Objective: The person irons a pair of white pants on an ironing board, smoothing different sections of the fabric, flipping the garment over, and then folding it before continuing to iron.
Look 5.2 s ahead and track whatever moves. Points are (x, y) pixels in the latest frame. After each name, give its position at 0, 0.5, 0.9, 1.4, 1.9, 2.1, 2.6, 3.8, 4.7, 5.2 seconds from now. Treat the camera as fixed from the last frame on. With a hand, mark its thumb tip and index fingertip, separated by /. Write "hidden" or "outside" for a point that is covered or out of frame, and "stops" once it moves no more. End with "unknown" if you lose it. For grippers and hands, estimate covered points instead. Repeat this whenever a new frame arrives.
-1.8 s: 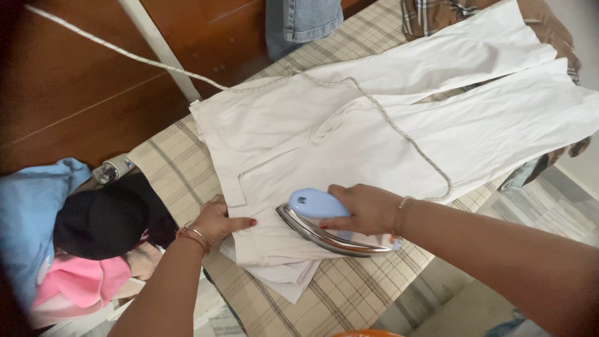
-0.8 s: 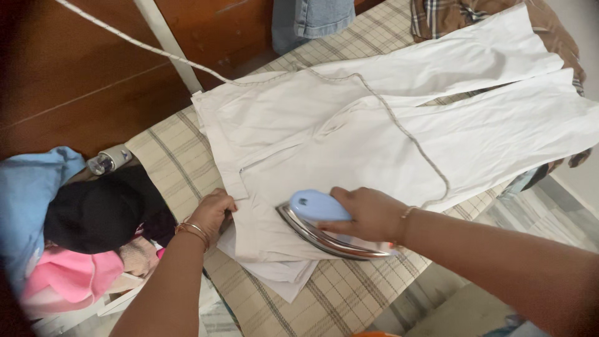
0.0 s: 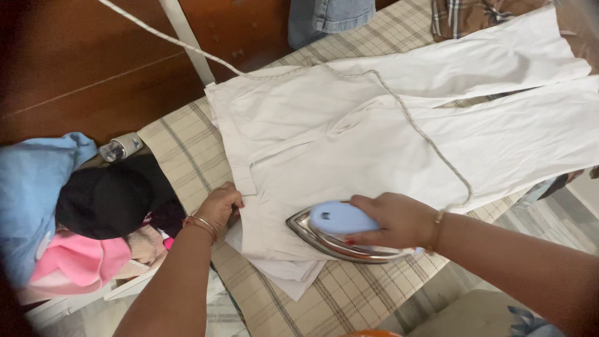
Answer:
blue and white clothes iron: (346, 232) (342, 231) (308, 230) (358, 225) (305, 199) (355, 233) (339, 173) (432, 204) (475, 168) (511, 154)
left hand: (240, 198)/(239, 207) (235, 212)/(236, 209) (237, 205)/(233, 205) (235, 207)/(233, 210) (235, 209)/(234, 211) (236, 211)/(234, 212) (233, 203)/(229, 207) (235, 219)/(232, 218) (386, 225)/(331, 153) (384, 231)/(329, 158)
right hand: (350, 239)/(353, 214) (350, 249)/(347, 218) (307, 246)/(307, 213) (357, 243)/(360, 212) (282, 196)/(307, 177) (351, 242)/(350, 209) (319, 153)/(347, 148) (421, 181)/(441, 182) (469, 155)/(483, 148) (505, 146)/(509, 139)

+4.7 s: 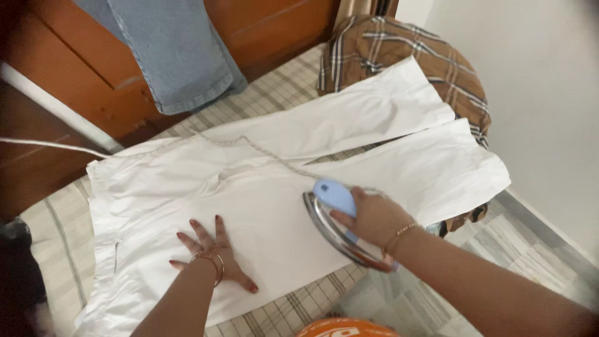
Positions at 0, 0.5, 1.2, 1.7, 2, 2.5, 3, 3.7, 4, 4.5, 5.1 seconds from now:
blue and white clothes iron: (344, 225) (378, 209) (368, 184) (357, 199) (347, 190) (334, 217) (328, 239) (314, 202) (330, 244) (324, 201) (361, 169)
right hand: (333, 214)/(358, 201) (365, 203)/(382, 190) (354, 172)/(370, 168) (342, 184)/(366, 177) (331, 176)/(349, 172) (322, 212)/(342, 201) (319, 248)/(327, 219) (300, 194)/(321, 186) (322, 247)/(340, 229) (309, 192)/(329, 182) (349, 155)/(370, 149)

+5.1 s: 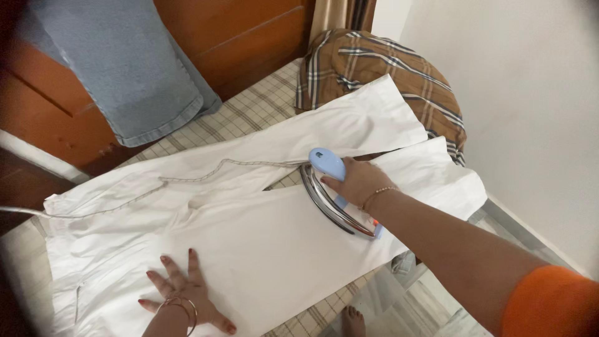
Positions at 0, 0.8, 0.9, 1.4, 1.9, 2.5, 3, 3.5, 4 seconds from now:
blue and white clothes iron: (337, 194) (366, 235) (361, 245) (472, 170) (455, 204) (404, 227) (390, 208) (386, 211) (416, 236)
left hand: (234, 330)/(191, 252) (209, 310)/(189, 254) (198, 297)/(186, 251) (210, 310)/(189, 255) (305, 267)/(300, 206) (304, 246)/(295, 214) (301, 239)/(302, 229) (309, 234)/(305, 225) (309, 230)/(309, 228)
right hand: (323, 180)/(346, 173) (355, 216)/(365, 215) (362, 215)/(364, 224) (537, 162)/(501, 170) (500, 184)/(487, 198) (396, 202)/(409, 218) (381, 188)/(400, 194) (374, 194)/(391, 196) (409, 215)/(429, 227)

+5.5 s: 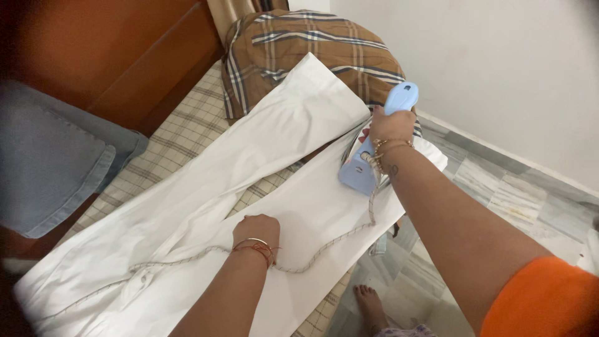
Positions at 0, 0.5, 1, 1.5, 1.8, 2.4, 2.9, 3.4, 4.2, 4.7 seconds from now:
blue and white clothes iron: (374, 140) (352, 169) (342, 170) (366, 137) (347, 173) (400, 186) (390, 184) (379, 141) (376, 172) (440, 165)
white pants: (220, 225) (220, 225) (220, 225) (220, 225) (220, 225) (220, 225) (220, 225) (220, 225) (220, 225) (237, 214)
left hand: (267, 250)/(265, 238) (266, 264)/(264, 244) (263, 253)/(263, 238) (263, 240)/(264, 232) (264, 256)/(263, 237) (269, 255)/(269, 239) (270, 255)/(270, 237) (264, 245)/(265, 235) (296, 233)/(275, 217) (330, 148)/(324, 148)
right hand: (375, 105)/(386, 120) (346, 139)/(362, 152) (336, 142)/(353, 150) (371, 102)/(386, 119) (339, 145)/(353, 154) (409, 157)/(409, 167) (393, 160)/(398, 169) (381, 107)/(384, 118) (376, 147)/(384, 153) (442, 142)/(448, 144)

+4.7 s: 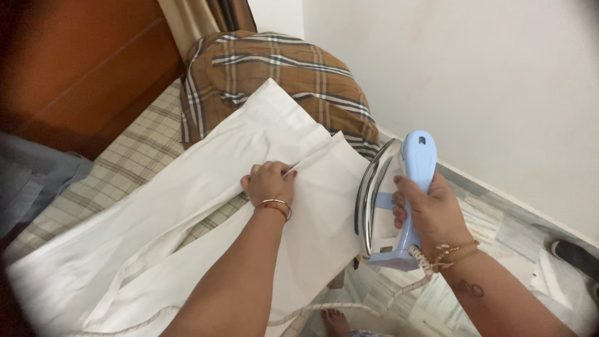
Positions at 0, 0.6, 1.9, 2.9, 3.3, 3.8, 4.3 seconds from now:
blue and white clothes iron: (393, 201) (352, 194) (318, 244) (342, 200) (325, 216) (327, 176) (291, 254)
white pants: (206, 234) (200, 236) (187, 240) stops
left hand: (295, 173)/(289, 173) (243, 196)/(231, 193) (256, 240)/(257, 210) (259, 247)/(257, 210) (256, 248)/(256, 207) (258, 247)/(257, 205) (258, 252)/(256, 204)
right hand: (395, 178)/(402, 180) (347, 167)/(354, 174) (318, 218)/(328, 226) (345, 172)/(350, 180) (320, 193)/(333, 197) (325, 147)/(332, 155) (280, 233)/(294, 233)

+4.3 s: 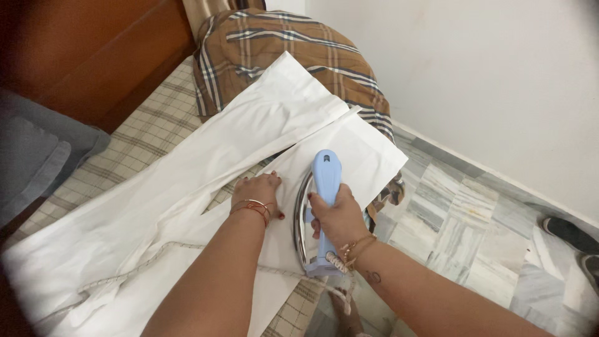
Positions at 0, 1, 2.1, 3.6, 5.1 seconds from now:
blue and white clothes iron: (320, 215) (271, 207) (241, 265) (199, 102) hidden
white pants: (201, 220) (201, 220) (207, 220) (244, 213) (73, 267)
left hand: (282, 219)/(276, 174) (209, 243)/(200, 225) (42, 336)/outside (158, 293)/(137, 297) unknown
right hand: (309, 194)/(321, 196) (259, 181)/(269, 185) (242, 237)/(250, 229) (203, 98)/(226, 94) (88, 189)/(33, 126)

